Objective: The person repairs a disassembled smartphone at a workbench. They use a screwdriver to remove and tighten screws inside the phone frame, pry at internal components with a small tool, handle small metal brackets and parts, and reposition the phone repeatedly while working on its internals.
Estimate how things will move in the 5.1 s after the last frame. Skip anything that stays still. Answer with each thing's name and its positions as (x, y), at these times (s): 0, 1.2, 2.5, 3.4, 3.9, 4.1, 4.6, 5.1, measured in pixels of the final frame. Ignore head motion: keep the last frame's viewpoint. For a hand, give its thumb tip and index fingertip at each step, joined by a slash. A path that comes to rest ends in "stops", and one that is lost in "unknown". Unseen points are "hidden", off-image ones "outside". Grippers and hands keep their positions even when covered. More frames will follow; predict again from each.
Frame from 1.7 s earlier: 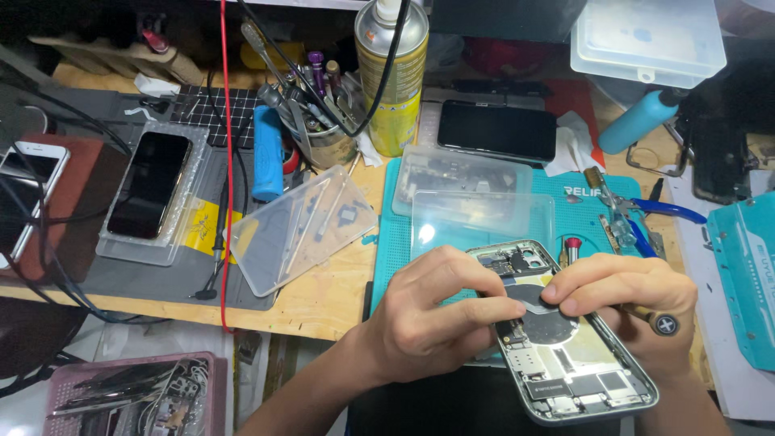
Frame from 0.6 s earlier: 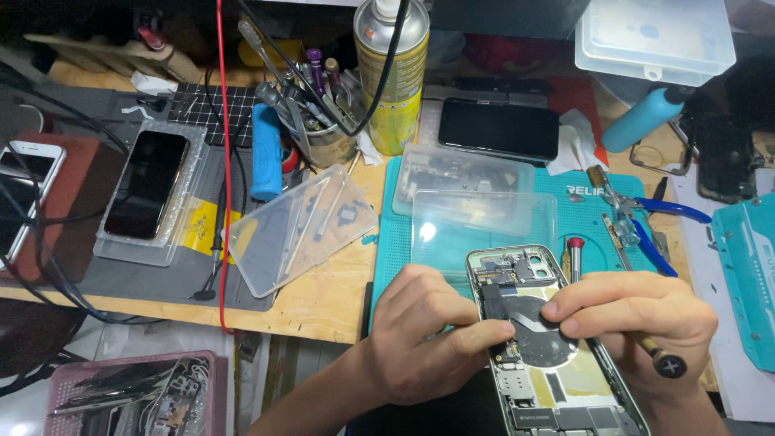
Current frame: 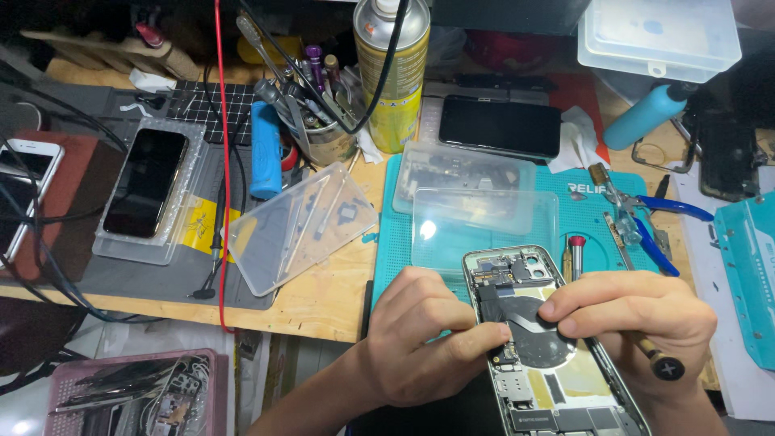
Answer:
opened smartphone frame: (549, 351) (546, 350) (540, 339) (513, 328) (506, 326) (510, 308) (495, 270) (511, 272)
brass precision screwdriver: (653, 355) (648, 354) (642, 363) (604, 364) (593, 364) (601, 362) (581, 338) (593, 288)
left hand: (497, 342)/(504, 331) (492, 344)/(494, 327) (477, 334)/(488, 310) (470, 332)/(483, 309) (460, 342)/(476, 318) (454, 274)/(464, 259) (466, 248)/(476, 244) (485, 273)/(488, 245)
right hand: (570, 318)/(570, 321) (564, 318)/(565, 318) (561, 317)/(563, 312) (548, 318)/(549, 303) (541, 323)/(541, 307) (548, 313)/(551, 293) (549, 273)/(582, 245) (543, 271)/(542, 269)

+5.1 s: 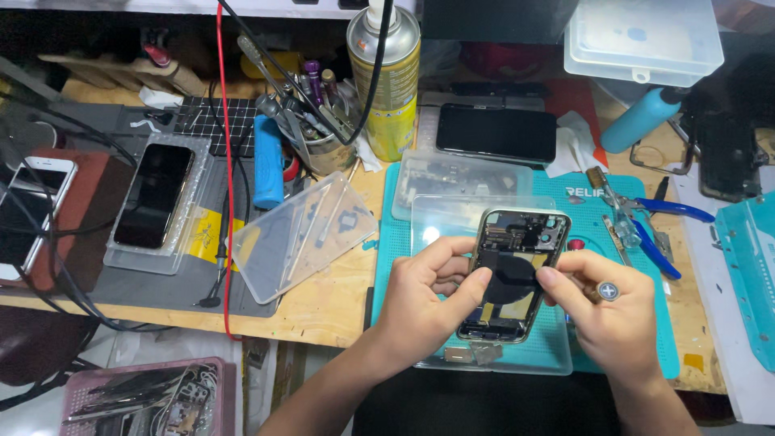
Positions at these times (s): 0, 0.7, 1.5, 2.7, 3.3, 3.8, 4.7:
opened smartphone frame: (512, 276) (519, 300) (525, 302) (515, 359) (522, 322) (514, 324) (442, 220)
brass precision screwdriver: (597, 292) (614, 312) (622, 314) (665, 384) (626, 337) (607, 337) (641, 270)
left hand: (485, 278)/(489, 249) (497, 301)/(500, 276) (497, 305)/(504, 279) (489, 310)/(511, 319) (490, 303)/(502, 282) (486, 305)/(491, 296) (454, 195)/(454, 166)
right hand: (546, 275)/(545, 273) (558, 290)/(555, 292) (563, 292)/(559, 293) (580, 365)/(580, 342) (566, 309)/(567, 322) (553, 312)/(550, 321) (610, 261)/(583, 258)

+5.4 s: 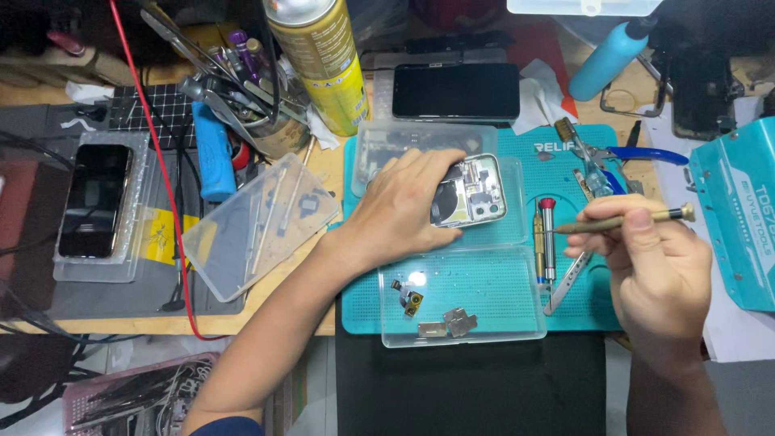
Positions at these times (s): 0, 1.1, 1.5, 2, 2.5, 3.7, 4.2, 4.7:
opened smartphone frame: (438, 197) (445, 220) stops
brass precision screwdriver: (618, 223) (606, 234) (588, 241) (539, 254) (577, 253) (561, 270) (528, 260) (603, 210)
camera module with yellow film: (409, 299) (409, 299) (409, 299) (421, 299) (414, 292) (413, 263) (457, 274) (474, 205)
left hand: (454, 235)/(462, 152) (462, 261)/(472, 171) (419, 231)/(418, 202) (440, 322)/(413, 303) (424, 302)/(410, 294) (398, 265)/(411, 255) (434, 271)/(453, 259) (478, 215)/(473, 200)
right hand: (637, 209)/(591, 211) (633, 223)/(588, 222) (583, 241)/(567, 232) (522, 264)/(520, 245) (562, 258)/(562, 240) (556, 263)/(538, 271) (483, 273)/(481, 258) (543, 221)/(550, 192)

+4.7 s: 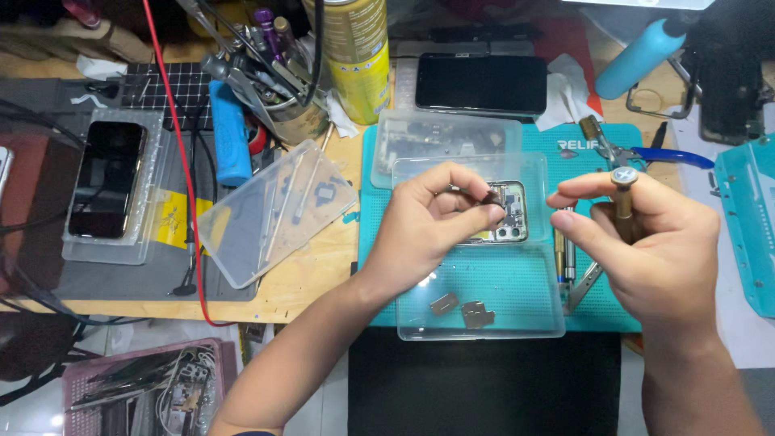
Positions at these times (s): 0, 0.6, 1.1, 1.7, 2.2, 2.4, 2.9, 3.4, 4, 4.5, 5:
brass precision screwdriver: (624, 212) (548, 225) (545, 235) (538, 237) (537, 244) (545, 236) (556, 230) (527, 223) (556, 222) (573, 224) (577, 230)
camera module with yellow film: (492, 201) (508, 228) (507, 229) (503, 228) (503, 228) (505, 229) (500, 230) (500, 230) (497, 230) (507, 224) (500, 234)
left hand: (495, 211)/(490, 196) (507, 214)/(502, 207) (498, 215)/(497, 197) (487, 214)/(486, 203) (486, 220)/(485, 208) (489, 229)/(490, 211) (474, 230)/(473, 180) (467, 218)/(471, 178) (491, 218)/(488, 206) (493, 237)/(499, 223) (481, 272)/(496, 260)
right hand: (560, 221)/(570, 191) (524, 243)/(528, 219) (524, 248)/(526, 231) (525, 248)/(523, 233) (527, 254)/(515, 233) (542, 243)/(530, 221) (542, 230)/(534, 218) (522, 225)/(522, 221) (536, 220)/(533, 215) (537, 219)/(518, 212) (524, 245)/(519, 224)

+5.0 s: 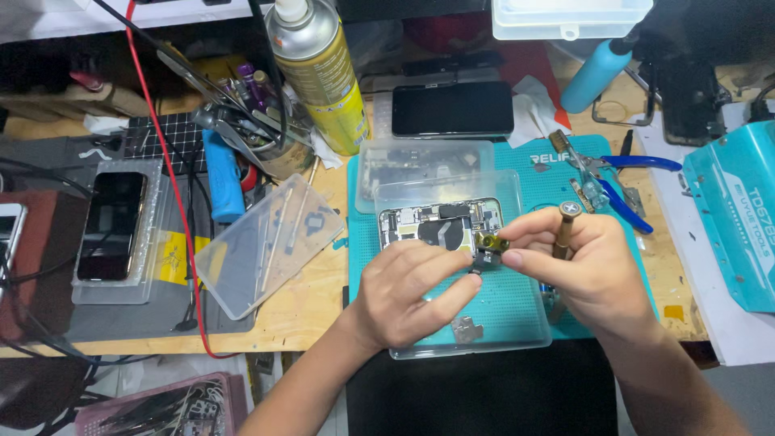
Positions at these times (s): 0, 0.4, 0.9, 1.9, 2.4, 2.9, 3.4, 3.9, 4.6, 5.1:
brass precision screwdriver: (563, 237) (576, 264) (567, 267) (564, 251) (557, 258) (539, 339) (527, 337) (532, 314) (536, 300) (527, 296)
camera module with yellow film: (490, 247) (493, 265) (489, 275) (496, 267) (479, 272) (475, 276) (472, 272) (471, 278) (477, 295) (474, 304)
left hand: (470, 286)/(479, 273) (488, 304)/(488, 246) (508, 317)/(494, 255) (480, 290)/(476, 251) (470, 306)/(458, 230) (475, 300)/(451, 255) (468, 294)/(448, 261) (480, 305)/(455, 274) (475, 321)/(463, 259) (458, 316)/(468, 259)
right hand: (514, 256)/(507, 236) (512, 278)/(514, 249) (509, 285)/(510, 256) (530, 262)/(512, 268) (518, 266)/(497, 262) (500, 306)/(498, 279) (486, 292)/(495, 278) (488, 301)/(497, 290) (496, 304)/(501, 303) (504, 321)/(500, 307)

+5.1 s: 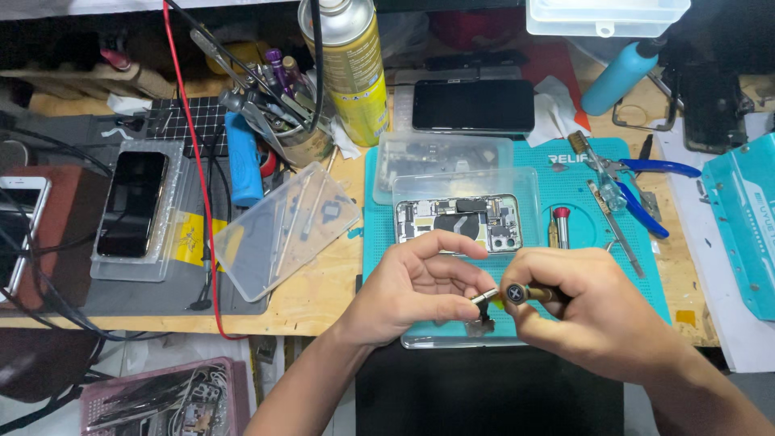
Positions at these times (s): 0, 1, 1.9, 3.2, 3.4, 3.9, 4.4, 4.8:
brass precision screwdriver: (536, 294) (543, 262) (532, 261) (529, 282) (530, 284) (527, 279) (527, 280) (532, 275)
camera module with yellow film: (483, 299) (478, 270) (477, 258) (475, 274) (475, 276) (476, 276) (478, 278) (477, 283)
left hand: (467, 310)/(479, 255) (461, 282)/(451, 238) (474, 274)/(453, 235) (470, 290)/(476, 257) (472, 294)/(476, 262) (467, 293)/(478, 258) (466, 294)/(481, 259) (466, 298)/(483, 263)
right hand: (512, 317)/(509, 304) (502, 270)/(502, 267) (499, 272)/(497, 267) (498, 291)/(500, 281) (499, 294)/(501, 284) (497, 286)/(499, 274) (497, 287)/(497, 272) (508, 278)/(504, 266)

